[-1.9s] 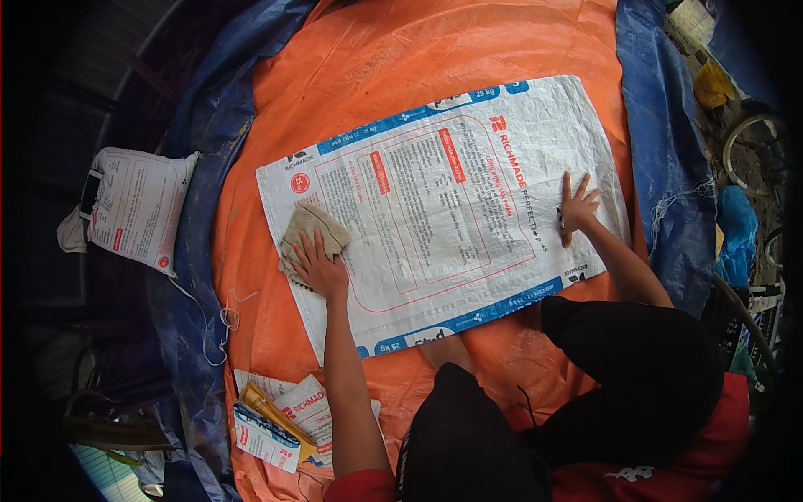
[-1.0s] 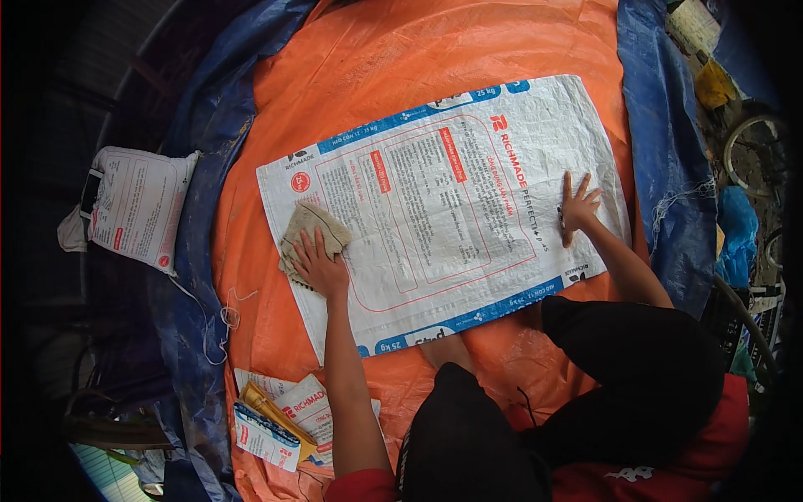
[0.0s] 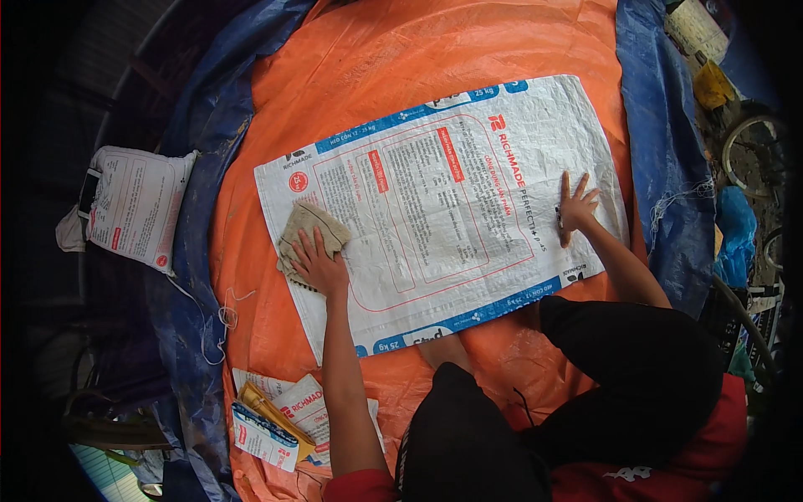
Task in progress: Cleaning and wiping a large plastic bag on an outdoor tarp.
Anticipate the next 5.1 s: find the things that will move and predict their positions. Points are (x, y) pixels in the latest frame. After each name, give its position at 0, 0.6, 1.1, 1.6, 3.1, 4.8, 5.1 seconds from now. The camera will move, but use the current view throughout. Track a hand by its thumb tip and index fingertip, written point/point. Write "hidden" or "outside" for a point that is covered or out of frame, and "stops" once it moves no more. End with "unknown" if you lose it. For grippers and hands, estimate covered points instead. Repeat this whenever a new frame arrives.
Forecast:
beige cleaning cloth: (312, 242) (462, 167) (299, 195) (439, 255) (423, 241) stops
left hand: (334, 253)/(317, 226) (476, 198)/(493, 166) (319, 201)/(306, 176) (450, 284)/(460, 247) outside outside outside

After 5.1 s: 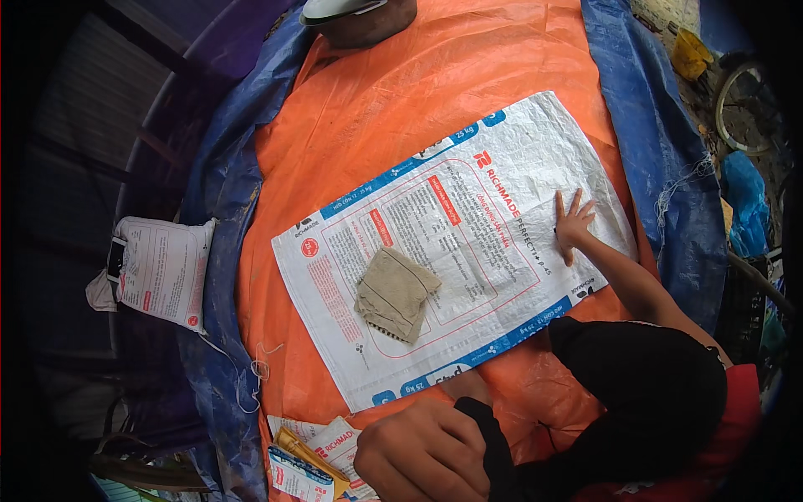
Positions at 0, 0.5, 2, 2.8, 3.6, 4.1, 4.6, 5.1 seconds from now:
beige cleaning cloth: (397, 295) (397, 295) (402, 309) stops
left hand: outside outside (435, 292)/(425, 287) stops

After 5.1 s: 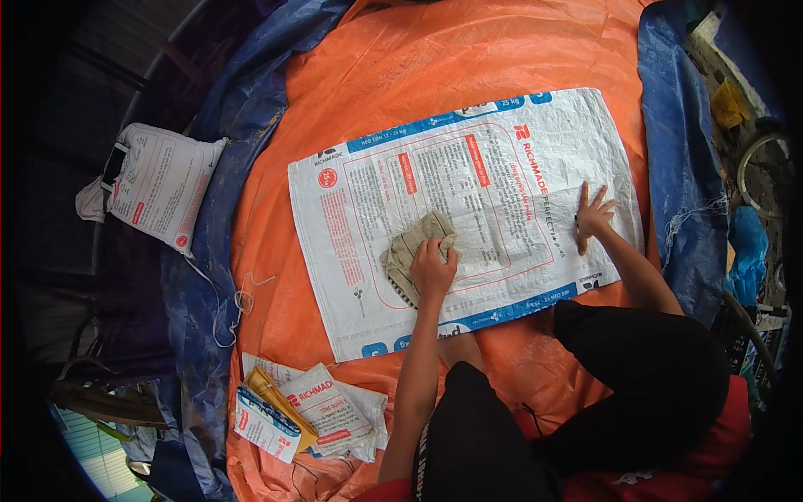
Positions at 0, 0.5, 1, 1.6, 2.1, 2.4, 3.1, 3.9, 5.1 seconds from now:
beige cleaning cloth: (418, 256) (419, 256) (419, 256) (414, 241) (428, 269) (404, 306) (376, 326) (427, 298) (371, 278)
right hand: (579, 251)/(589, 180) (579, 250)/(588, 178) (581, 253)/(589, 181) (582, 240)/(592, 186) (571, 260)/(574, 241) (570, 257)/(573, 237) (571, 250)/(583, 227) (570, 249)/(594, 213) (571, 247)/(595, 211)

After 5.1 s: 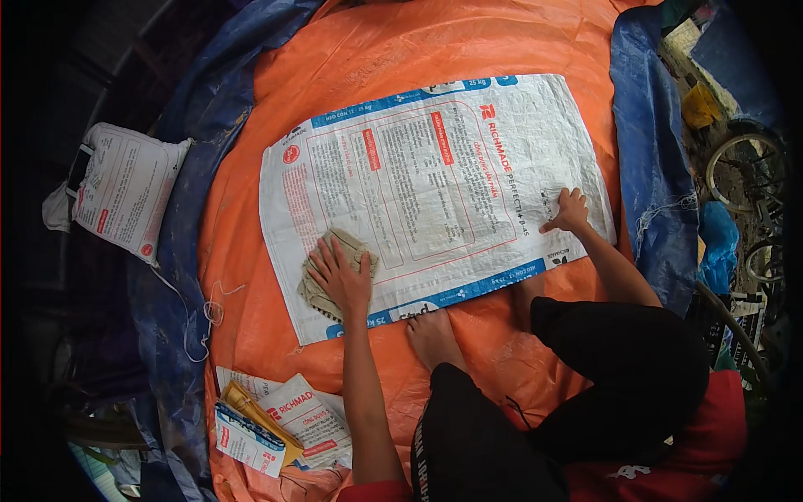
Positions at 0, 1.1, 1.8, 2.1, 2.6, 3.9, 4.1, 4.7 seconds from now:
beige cleaning cloth: (338, 274) (437, 252) (470, 236) (560, 208) (481, 258) (467, 225) (517, 197) (567, 200)
left hand: (368, 254)/(336, 237) (471, 256)/(465, 225) (329, 289)/(310, 278) (331, 291)/(311, 280) unknown
right hand: (542, 231)/(563, 194) (535, 226)/(553, 193) (445, 269)/(442, 230) (538, 217)/(549, 192) (468, 292)/(459, 271) (463, 259)/(450, 234) (502, 223)/(503, 195) (553, 214)/(560, 189)

